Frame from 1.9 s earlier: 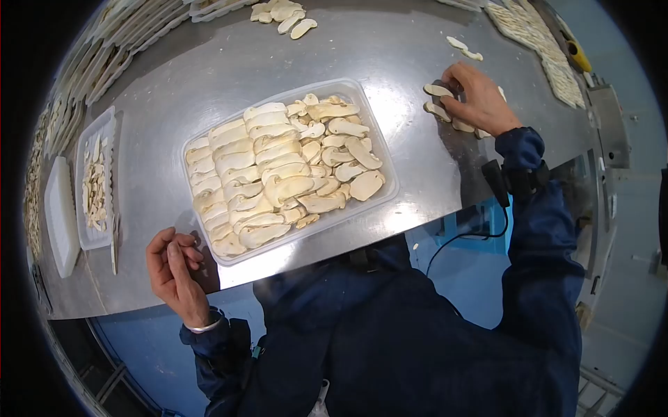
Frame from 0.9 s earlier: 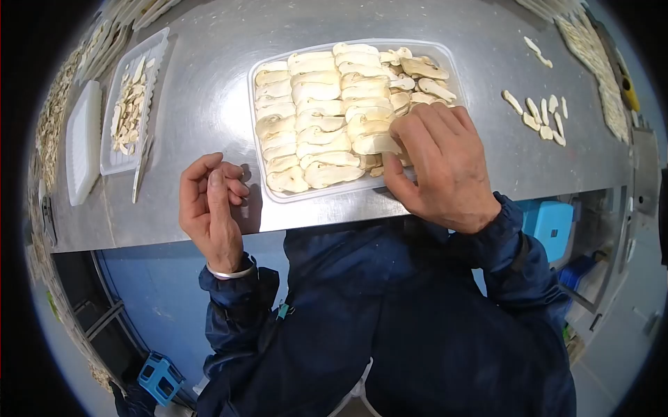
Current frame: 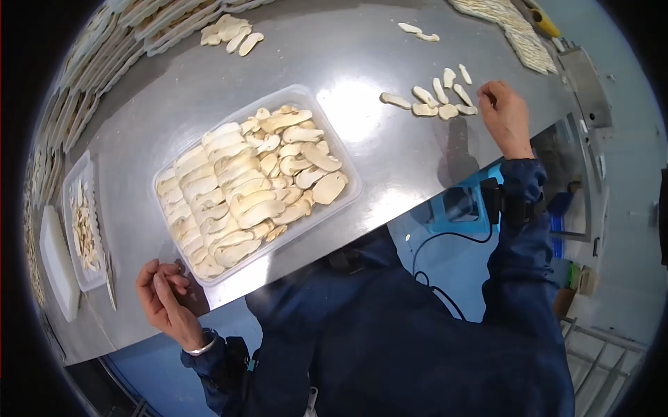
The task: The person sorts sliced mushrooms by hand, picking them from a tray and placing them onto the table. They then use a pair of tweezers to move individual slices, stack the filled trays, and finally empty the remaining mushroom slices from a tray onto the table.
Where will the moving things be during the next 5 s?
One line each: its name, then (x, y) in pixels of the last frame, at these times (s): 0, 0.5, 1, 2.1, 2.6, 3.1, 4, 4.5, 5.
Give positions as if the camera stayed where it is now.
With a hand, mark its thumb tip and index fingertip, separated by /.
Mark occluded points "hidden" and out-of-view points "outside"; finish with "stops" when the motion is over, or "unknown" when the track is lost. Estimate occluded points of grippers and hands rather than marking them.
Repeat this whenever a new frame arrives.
oval mushroom slice: (425, 96) (424, 94) (419, 93) (407, 83) (263, 228) (238, 243) stops
short mushroom slice: (425, 109) (425, 109) (425, 109) (425, 109) (425, 109) (425, 109) (425, 109) (425, 107) (248, 120)
left hand: (157, 276)/(155, 261) (156, 274)/(155, 260) (157, 276)/(154, 261) (156, 275)/(155, 259) (157, 276)/(156, 261) (157, 276)/(156, 260) (141, 288)/(131, 266) (145, 283)/(137, 262) (146, 286)/(138, 266)
right hand: (484, 95)/(482, 94) (432, 99)/(442, 97) (425, 98)/(439, 96) (413, 89)/(416, 78) (281, 237)/(264, 222) (278, 226)/(259, 212) (374, 147)/(368, 132) (438, 115)/(437, 106) (264, 119)/(261, 104)

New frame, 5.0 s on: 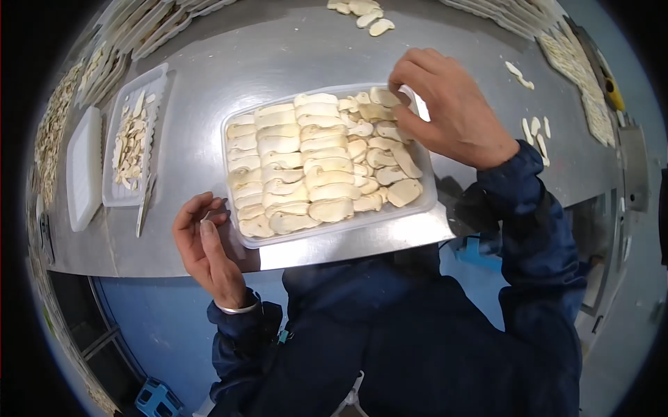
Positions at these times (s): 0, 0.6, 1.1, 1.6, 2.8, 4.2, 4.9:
short mushroom slice: (385, 98) (350, 95) (345, 95) stops
long capped mushroom slice: (494, 131) (494, 131) (494, 131) (493, 130) (501, 123) (347, 104) (346, 105)
curved capped mushroom slice: (526, 83) (526, 83) (526, 83) (526, 83) (526, 83) (526, 83) (519, 71)
right hand: (407, 104)/(410, 90) (367, 97)/(363, 83) (525, 76)/(528, 71) (499, 138)/(506, 132) (518, 117)/(515, 113) (363, 112)/(360, 96) (518, 73)/(514, 58)

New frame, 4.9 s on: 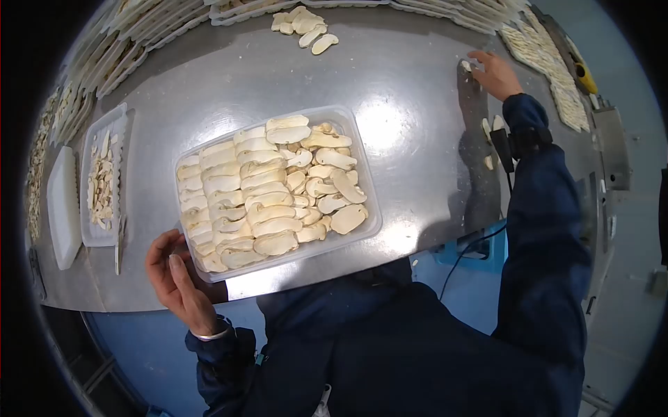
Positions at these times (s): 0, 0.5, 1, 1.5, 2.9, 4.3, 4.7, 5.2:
slim white mushroom slice: (511, 123) (511, 123) (474, 119) (454, 112) (289, 144) stops
wide white mushroom slice: (467, 66) (423, 114) (423, 114) (423, 114) (423, 114) (405, 108) (407, 106) (299, 155)
curved capped mushroom slice: (477, 69) (438, 126) stops
wide-capped mushroom slice: (498, 122) (498, 122) (469, 129) (445, 128) stops
thin curved mushroom slice: (506, 143) (506, 143) (477, 147) (451, 158) stops
tapered mushroom slice: (486, 128) (486, 128) (466, 145) (443, 155) stops
stubby mushroom slice: (488, 162) (488, 162) (478, 170) (454, 181) stops
right hand: (476, 70)/(472, 55) (501, 95)/(498, 85) (489, 142)/(480, 118) (462, 121)/(470, 113) (309, 152)/(308, 137) (422, 103)/(422, 92) (418, 113)/(422, 101) (316, 169)/(315, 150)

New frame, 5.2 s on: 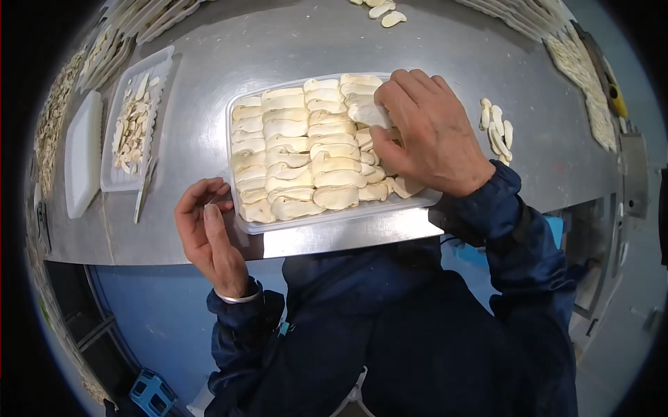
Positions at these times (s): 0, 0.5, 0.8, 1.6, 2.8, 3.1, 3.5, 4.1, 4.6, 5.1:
curved capped mushroom slice: (485, 114) (485, 114) (483, 112) (476, 109) (366, 125) stops
wide-capped mushroom slice: (497, 117) (497, 117) (497, 117) (497, 117) (497, 117) (497, 117) (497, 117) (499, 104) (489, 103) (373, 142)
right hand: (389, 128)/(393, 108) (386, 125)/(389, 101) (477, 94)/(487, 81) (491, 119)/(492, 118) (392, 138)/(394, 121) (412, 129)/(414, 111) (512, 126)/(520, 126) (509, 108)/(508, 104) (498, 113)/(506, 108) (402, 157)/(407, 144)

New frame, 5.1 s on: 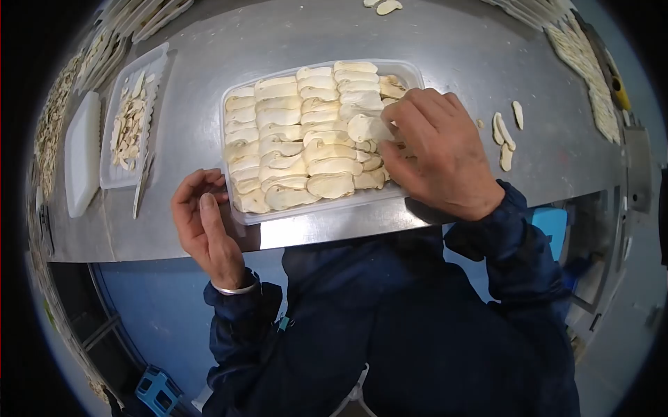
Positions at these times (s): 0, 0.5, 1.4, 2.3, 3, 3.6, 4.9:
thin curved mushroom slice: (505, 131) (505, 131) (507, 130) (503, 133) (482, 144) (469, 161) (456, 148)
right hand: (398, 143)/(403, 129) (389, 139)/(392, 123) (514, 140)/(519, 143) (516, 137)/(517, 130) (492, 159)/(499, 150) (484, 174)/(491, 163) (467, 159)/(476, 148)

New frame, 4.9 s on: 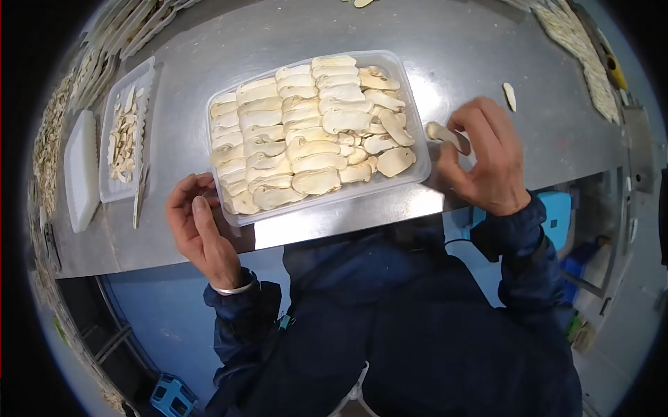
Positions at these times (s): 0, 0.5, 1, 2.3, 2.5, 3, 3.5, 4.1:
thin curved mushroom slice: (444, 134) (349, 132) stops
tapered mushroom slice: (492, 113) (492, 113) hidden (391, 132) (351, 145) stops
narrow mushroom slice: (509, 97) (509, 97) (509, 97) (509, 97) (509, 97) (509, 96) (509, 95) (354, 160)
right hand: (455, 144)/(463, 131) (366, 140)/(368, 122) (420, 118)/(423, 96) (418, 145)/(423, 131) (376, 158)/(380, 146) (492, 95)/(500, 84) (511, 100)/(520, 99) (374, 174)/(372, 157)

